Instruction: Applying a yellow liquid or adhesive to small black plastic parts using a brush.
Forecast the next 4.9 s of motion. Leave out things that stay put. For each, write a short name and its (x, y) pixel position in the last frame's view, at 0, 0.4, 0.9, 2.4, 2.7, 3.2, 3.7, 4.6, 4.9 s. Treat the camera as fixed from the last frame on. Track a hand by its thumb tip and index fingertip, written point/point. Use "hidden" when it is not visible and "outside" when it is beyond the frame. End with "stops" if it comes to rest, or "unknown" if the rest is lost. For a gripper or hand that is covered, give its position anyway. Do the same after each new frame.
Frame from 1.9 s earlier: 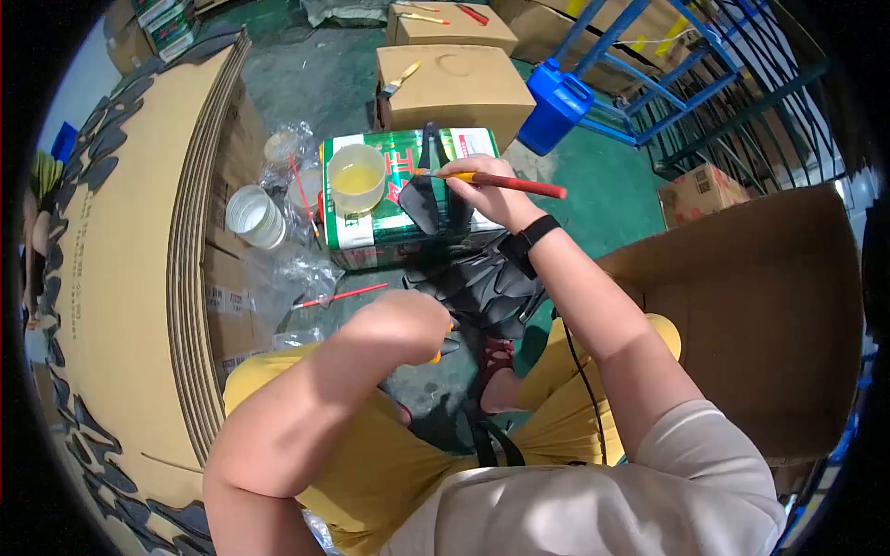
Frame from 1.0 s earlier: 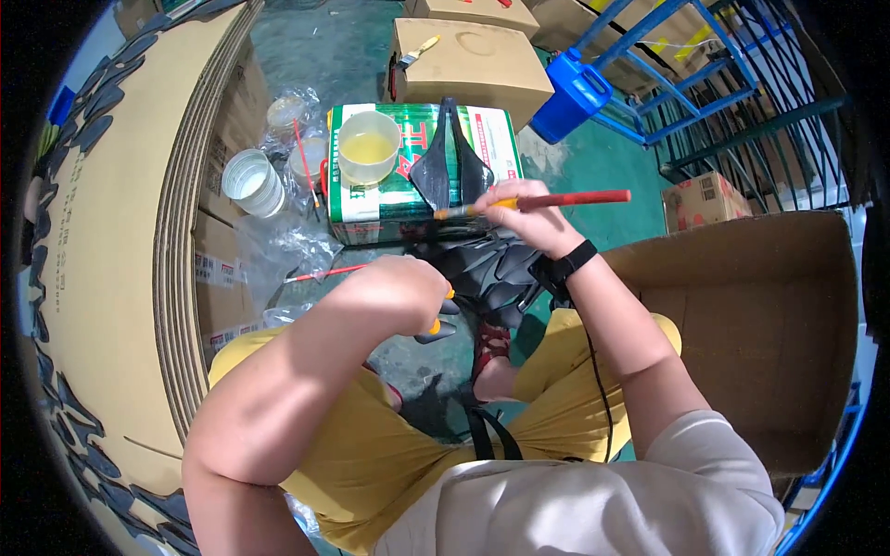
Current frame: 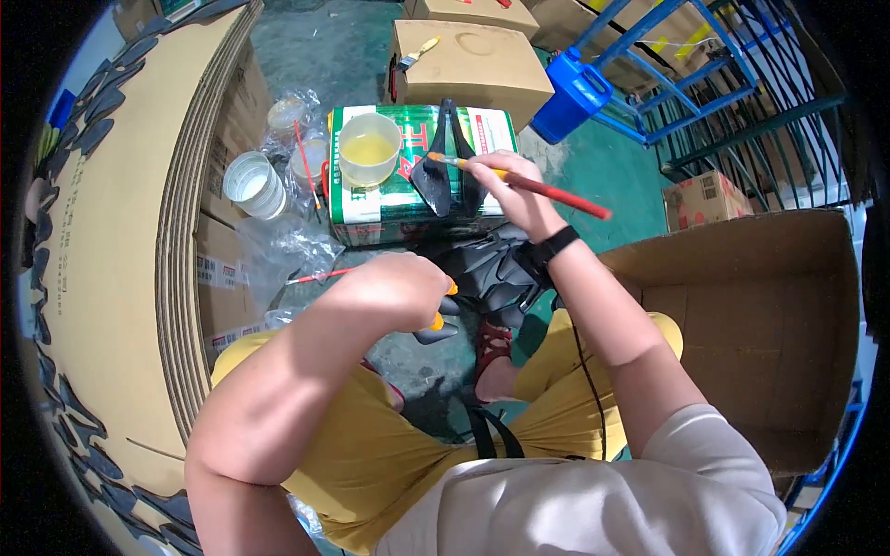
red and yellow paintbrush: (519, 181) (505, 200) (496, 187) (678, 161) (668, 155) (671, 127) (639, 110) (641, 121) (633, 118)
black forked plastic part: (449, 167) (449, 167) (449, 167) (436, 171) (429, 184) (483, 138) hidden (86, 395) (71, 341)
left hand: (427, 315)/(431, 298) (417, 310)/(431, 301) (422, 310)/(438, 297) (437, 96)/(431, 83) (434, 113)/(431, 104) (489, 64)/(479, 58) (68, 266)/(73, 252) unknown
right hand: (474, 171)/(471, 167) (466, 193)/(460, 193) (459, 185)/(454, 182) (668, 138)/(650, 128) (667, 141)/(650, 130) (686, 143)/(676, 124) (647, 101)/(630, 85) (636, 98)/(615, 82) (620, 93)/(595, 78)

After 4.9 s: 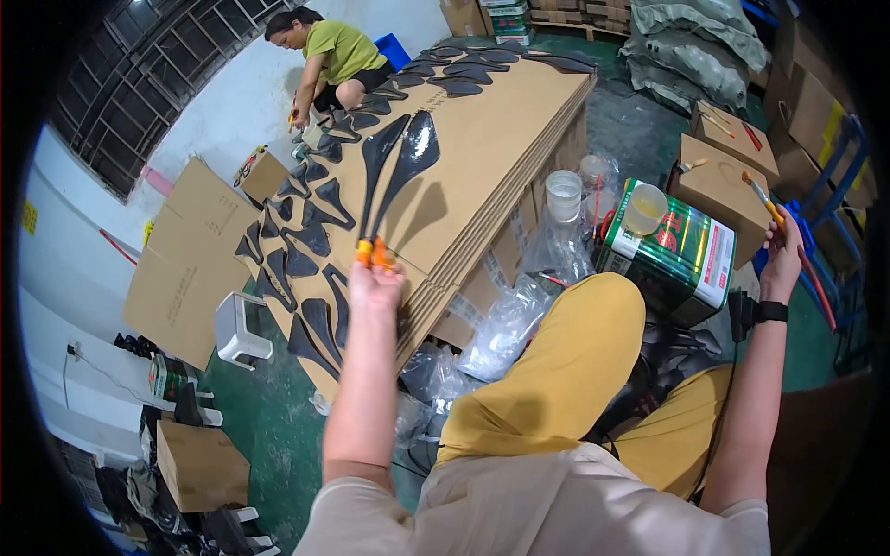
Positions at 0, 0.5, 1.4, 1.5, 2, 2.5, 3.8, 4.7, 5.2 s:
red and yellow paintbrush: (797, 242) (797, 244) (787, 236) (788, 237) (789, 238) (788, 237) (494, 229) (470, 274) (469, 274)
black forked plastic part: (394, 167) (403, 215) (390, 246) (393, 246) (384, 252) (381, 253) stops
left hand: (361, 245)/(371, 239) (432, 271)/(435, 259) (446, 274)/(443, 268) (444, 276)/(442, 268) (432, 284)/(432, 277) (427, 283)/(434, 277) (425, 289)/(433, 284) (432, 295)/(442, 281) (443, 301)/(451, 288)
right hand: (790, 218)/(779, 206) (791, 217)/(780, 205) (779, 214)/(769, 202) (781, 215)/(770, 203) (782, 215)/(771, 204) (780, 215)/(769, 204) (446, 246)/(441, 240) (441, 279)/(429, 268) (439, 278)/(428, 269)

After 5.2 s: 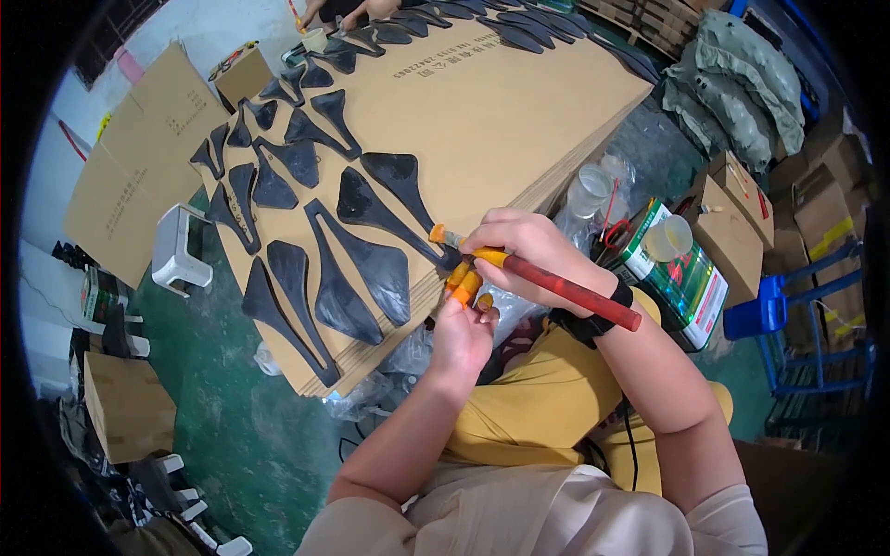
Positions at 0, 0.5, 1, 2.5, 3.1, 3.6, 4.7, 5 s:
red and yellow paintbrush: (528, 271) (537, 274) (544, 281) (799, 400) (799, 408) (791, 379) (750, 321) (764, 326)
stack of black plastic parts: hidden hidden hidden (641, 361) (670, 375) (774, 369) (743, 314) (756, 301)
left hand: (459, 281)/(472, 268) (470, 295)/(482, 288) (483, 303)/(488, 285) (628, 375)/(627, 370) (682, 363)/(676, 359) (755, 359)/(770, 327) (761, 274)/(755, 272) (737, 240)/(744, 214)
right hand: (486, 264)/(475, 249) (490, 262)/(471, 246) (494, 273)/(472, 252) (811, 356)/(809, 347) (818, 359)/(816, 350) (796, 356)/(776, 358) (746, 298)/(758, 299) (761, 299)/(775, 306)

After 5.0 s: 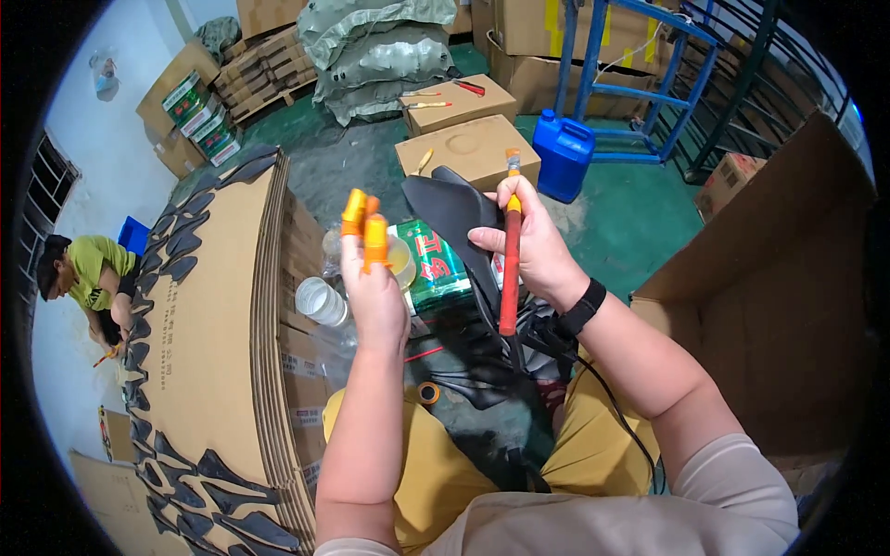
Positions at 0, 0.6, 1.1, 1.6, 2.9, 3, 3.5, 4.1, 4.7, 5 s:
red and yellow paintbrush: (512, 243) (523, 232) (504, 251) (486, 245) (538, 233) (531, 242) (474, 260) (443, 262) (444, 260) (472, 182)
stack of black plastic parts: (470, 243) (454, 244) (451, 253) (452, 274) (473, 261) (468, 263) (428, 278) (397, 273) (404, 280) (343, 258)
left hand: (381, 237)/(366, 201) (439, 258)/(418, 218) (441, 269)/(422, 230) (413, 267)/(398, 223) (463, 276)/(443, 242) (465, 275)/(445, 240) (433, 273)/(417, 245) (399, 268)/(381, 245) (399, 271)/(387, 244) (351, 247)/(338, 224)
right hand: (471, 236)/(503, 206) (471, 226)/(496, 210) (472, 246)/(478, 232) (453, 229)/(483, 224) (487, 207)/(513, 205) (478, 215)/(505, 212) (426, 241)/(452, 235) (393, 235)/(412, 227) (392, 243)/(415, 237) (436, 171)/(425, 195)

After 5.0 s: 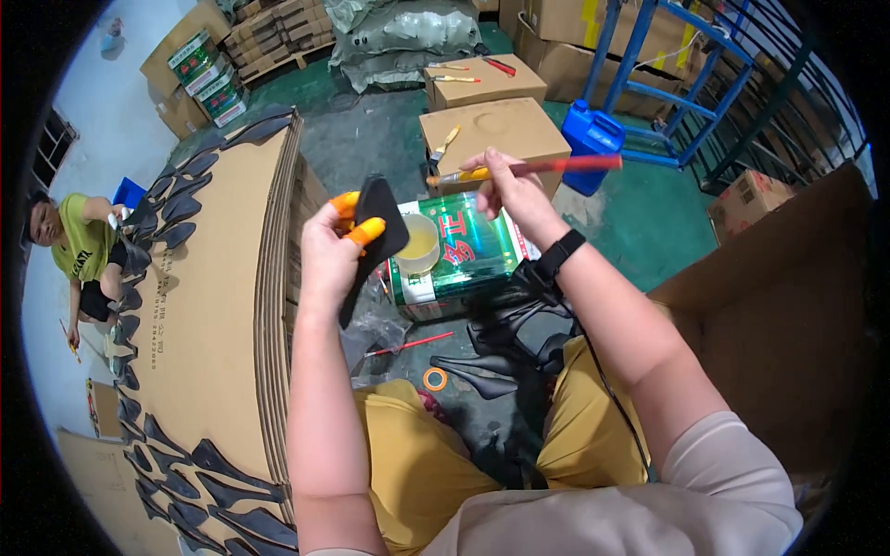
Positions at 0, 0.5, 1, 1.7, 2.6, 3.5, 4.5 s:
red and yellow paintbrush: (523, 168) (437, 192) (455, 175) (487, 131) (489, 127) (493, 115) (490, 120)
stack of black plastic parts: (373, 236) (355, 234) (353, 240) (369, 236) (372, 235) (369, 239) (358, 241)
left hand: (383, 225)/(370, 198) (353, 242)/(348, 220) (354, 248)/(351, 225) (366, 244)/(365, 220) (369, 242)/(364, 218) (360, 238)/(346, 204) (338, 231)/(333, 200)
right hand: (487, 152)/(468, 176) (420, 220)/(421, 220) (427, 201)/(429, 206) (448, 142)/(443, 158) (450, 138)/(444, 153) (451, 114)/(441, 137) (446, 127)/(438, 148)

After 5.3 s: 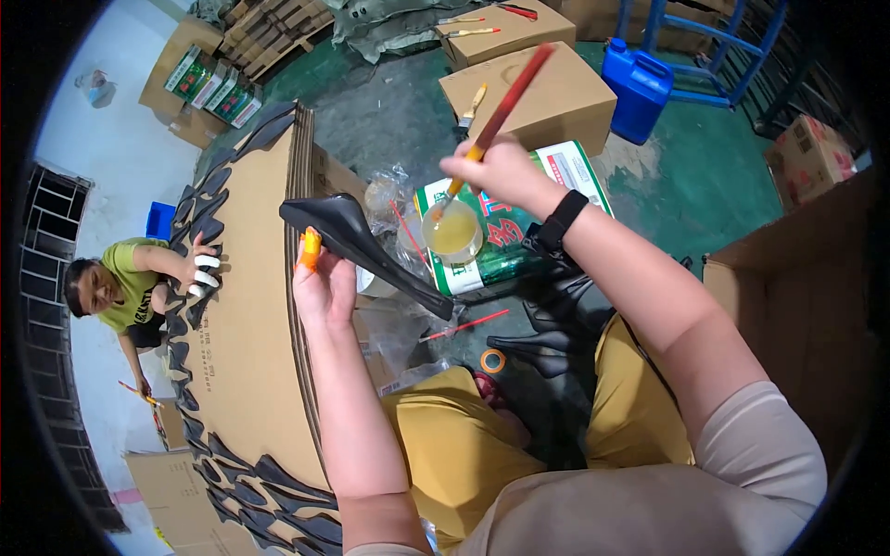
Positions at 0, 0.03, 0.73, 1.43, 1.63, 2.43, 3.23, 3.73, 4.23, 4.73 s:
red and yellow paintbrush: (487, 136) (481, 144) (508, 116) (522, 114) (523, 113) (491, 144) (491, 153) (520, 137) (517, 147) (516, 144)
stack of black plastic parts: (359, 247) (360, 247) (373, 240) (383, 236) (385, 236) (345, 249) (316, 258) (295, 244) (308, 240) (310, 220)
left hand: (307, 236)/(316, 215) (308, 235)/(317, 215) (316, 231)/(331, 207) (323, 224)/(338, 196) (324, 222)/(340, 195) (287, 236)/(295, 214) (257, 247)/(258, 225) (248, 266)/(253, 251) (262, 255)/(263, 240) (262, 247)/(264, 228)
right hand: (446, 166)/(457, 174) (444, 181)/(460, 183) (463, 146)/(465, 157) (448, 135)/(449, 157) (451, 121)/(446, 145) (451, 176)/(457, 196) (460, 161)/(459, 186) (491, 135)/(472, 146) (475, 172)/(460, 181) (470, 160)/(470, 168)

